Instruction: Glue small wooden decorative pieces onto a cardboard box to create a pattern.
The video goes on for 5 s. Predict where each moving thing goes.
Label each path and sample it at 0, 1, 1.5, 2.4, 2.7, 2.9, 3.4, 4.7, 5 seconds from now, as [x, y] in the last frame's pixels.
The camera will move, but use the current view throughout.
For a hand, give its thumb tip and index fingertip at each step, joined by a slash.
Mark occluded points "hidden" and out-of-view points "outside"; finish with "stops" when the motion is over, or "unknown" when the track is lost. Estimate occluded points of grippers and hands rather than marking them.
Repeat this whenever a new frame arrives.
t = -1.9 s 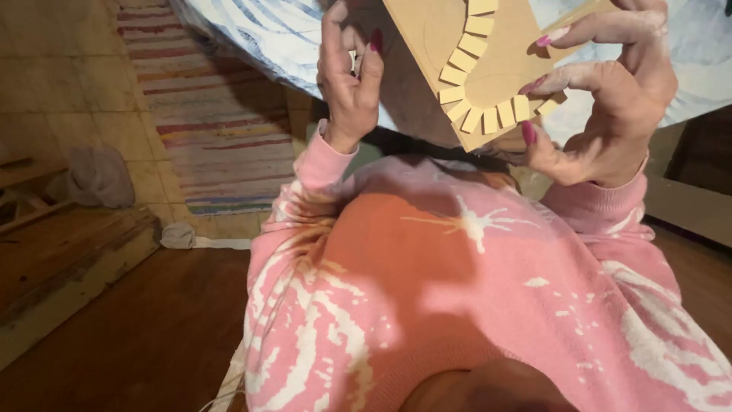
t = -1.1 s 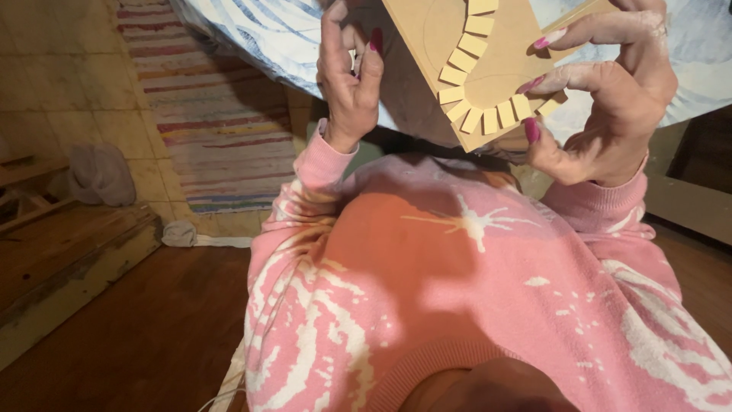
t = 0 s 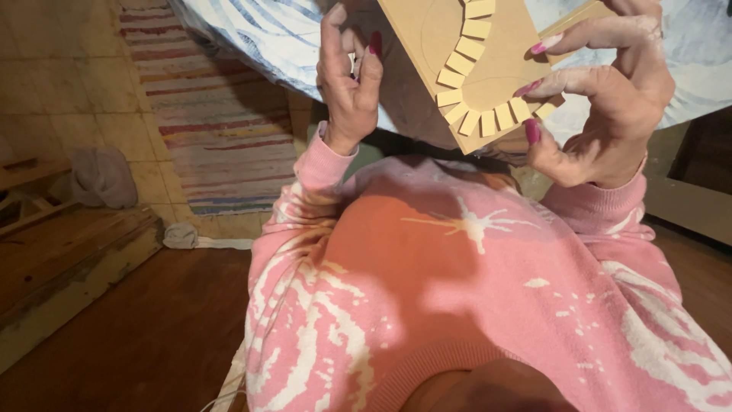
small rectangular wooden tile: [546, 110] [546, 107] [542, 99] [535, 104] [534, 104] [533, 105] [564, 26] stops
small rectangular wooden tile: [520, 109] [554, 91] stops
left hand: [374, 53]/[336, 6] [374, 54]/[340, 8] [372, 54]/[335, 5] [371, 53]/[334, 5] [371, 52]/[334, 7] [372, 53]/[334, 7] [369, 49]/[334, 3] [327, 94]/[338, 105] [389, 110]/[456, 127]
right hand: [528, 125]/[534, 87] [545, 121]/[562, 86] [553, 110]/[571, 75] [550, 115]/[552, 80] [547, 111]/[552, 78] [546, 110]/[550, 79] [551, 108]/[561, 68] [590, 134]/[601, 116] [432, 217]/[434, 200]

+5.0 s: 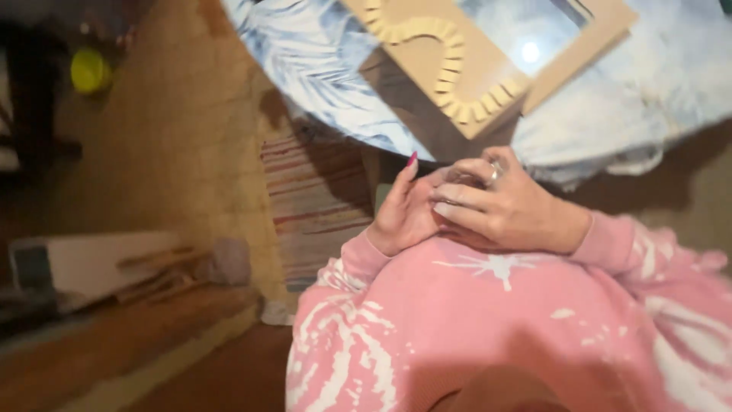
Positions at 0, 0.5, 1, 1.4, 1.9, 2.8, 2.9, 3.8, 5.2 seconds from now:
small rectangular wooden tile: [511, 87] [511, 87] [511, 87] [511, 87] [511, 87] [511, 87] [511, 87] [511, 87] [535, 103]
left hand: [410, 159]/[465, 164] [412, 159]/[472, 169] [414, 161]/[473, 168] [418, 162]/[474, 169] [439, 173]/[477, 178] [438, 177]/[451, 183] [439, 176]/[449, 187] [439, 178]/[452, 183] [432, 191]/[436, 196]
right hand: [447, 228]/[440, 209] [466, 220]/[447, 206] [464, 213]/[448, 201] [467, 211]/[452, 200] [471, 230]/[455, 204] [468, 236]/[466, 207] [469, 235]/[467, 206] [469, 226]/[465, 205] [535, 123]/[532, 94]

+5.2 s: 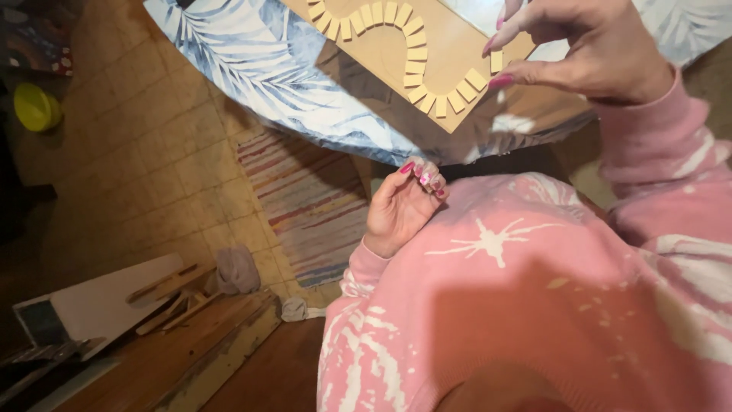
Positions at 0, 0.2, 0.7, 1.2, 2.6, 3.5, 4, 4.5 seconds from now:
brown cardboard box with window lid: [406, 48] [406, 48] [406, 48] [406, 48] [393, 50] [416, 37] [408, 48] [408, 35]
small rectangular wooden tile: [496, 61] [496, 65] [494, 70] [493, 74] outside stops
small rectangular wooden tile: [476, 79] [476, 79] [476, 79] [476, 79] [476, 79] [476, 79] [476, 79] [530, 25]
left hand: [407, 170]/[412, 176] [406, 170]/[412, 177] [406, 171]/[413, 177] [406, 172]/[414, 177] [313, 41]/[291, 5] [361, 121]/[322, 93] [344, 135]/[306, 112] [326, 139]/[291, 120]
right hand: [501, 82]/[493, 50] [493, 84]/[503, 49] [510, 75]/[504, 51] [512, 73]/[512, 57] [431, 125]/[476, 55] [509, 78]/outside [595, 9]/outside [554, 25]/[516, 14]

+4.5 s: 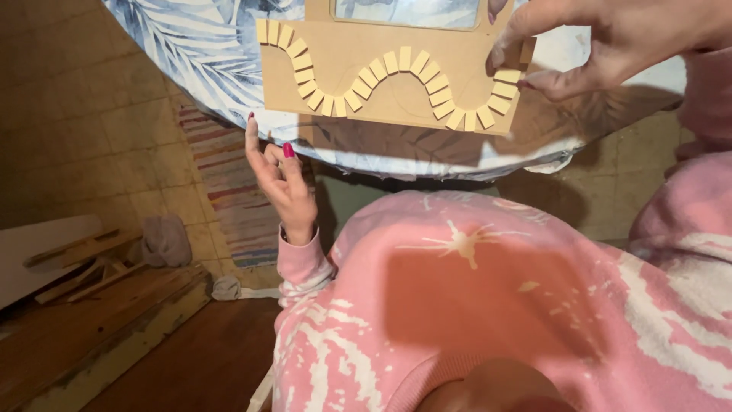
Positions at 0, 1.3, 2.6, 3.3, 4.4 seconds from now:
small rectangular wooden tile: [508, 76] [496, 58] [480, 54] [487, 55] [488, 52]
left hand: [288, 149]/[249, 123] [315, 201]/[308, 182] [469, 71]/[469, 38] [473, 73]/[477, 36] [454, 90]/[448, 54]
right hand: [531, 85]/[498, 66] [559, 67]/[568, 15] [506, 90]/[515, 35] [499, 86]/[510, 37] [539, 100]/[544, 74]

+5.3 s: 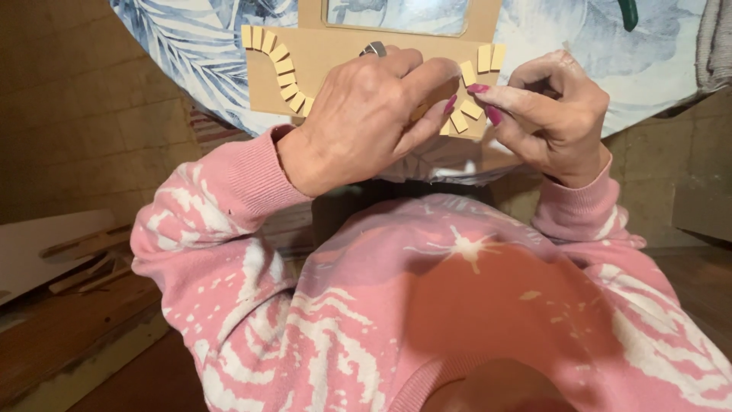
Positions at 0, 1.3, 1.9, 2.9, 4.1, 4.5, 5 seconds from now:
small rectangular wooden tile: [468, 73] [442, 73] [443, 73] [444, 72] [454, 68] stops
small rectangular wooden tile: [471, 109] [471, 109] [471, 109] [471, 109] [457, 86] [453, 75] [453, 73]
left hand: [445, 103]/[442, 77] [437, 104]/[439, 81] [438, 104]/[438, 82] [437, 105]/[435, 81] [427, 112]/[425, 89] [424, 102]/[425, 72] [425, 100]/[425, 71]

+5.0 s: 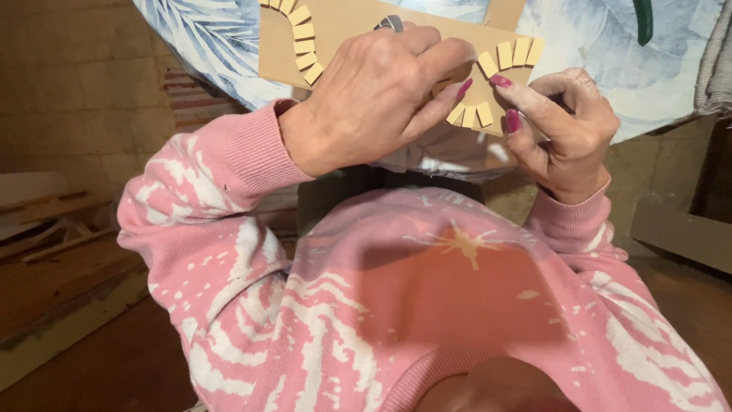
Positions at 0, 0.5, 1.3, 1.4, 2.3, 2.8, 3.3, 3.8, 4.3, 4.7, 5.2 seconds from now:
small rectangular wooden tile: [484, 113] [484, 113] [484, 113] [484, 113] [486, 102] [483, 85] [481, 82] [481, 83] [481, 82] [495, 86] [495, 86]
left hand: [456, 89]/[462, 57] [458, 91]/[464, 56] [459, 92]/[461, 59] [458, 90]/[460, 62] [459, 117]/[458, 95] [461, 107]/[454, 84] [457, 101]/[457, 78] [457, 100]/[459, 75] [457, 102]/[459, 73] [447, 99]/[451, 75] [440, 232]/[455, 218]
right hand: [505, 109]/[507, 83] [503, 111]/[507, 83] [501, 114]/[505, 86] [500, 112]/[504, 84] [512, 129]/[502, 114] [502, 116]/[502, 94] [500, 118]/[500, 96] [501, 118]/[499, 98] [498, 117]/[499, 97] [505, 122]/[508, 101] [577, 148]/[591, 123]

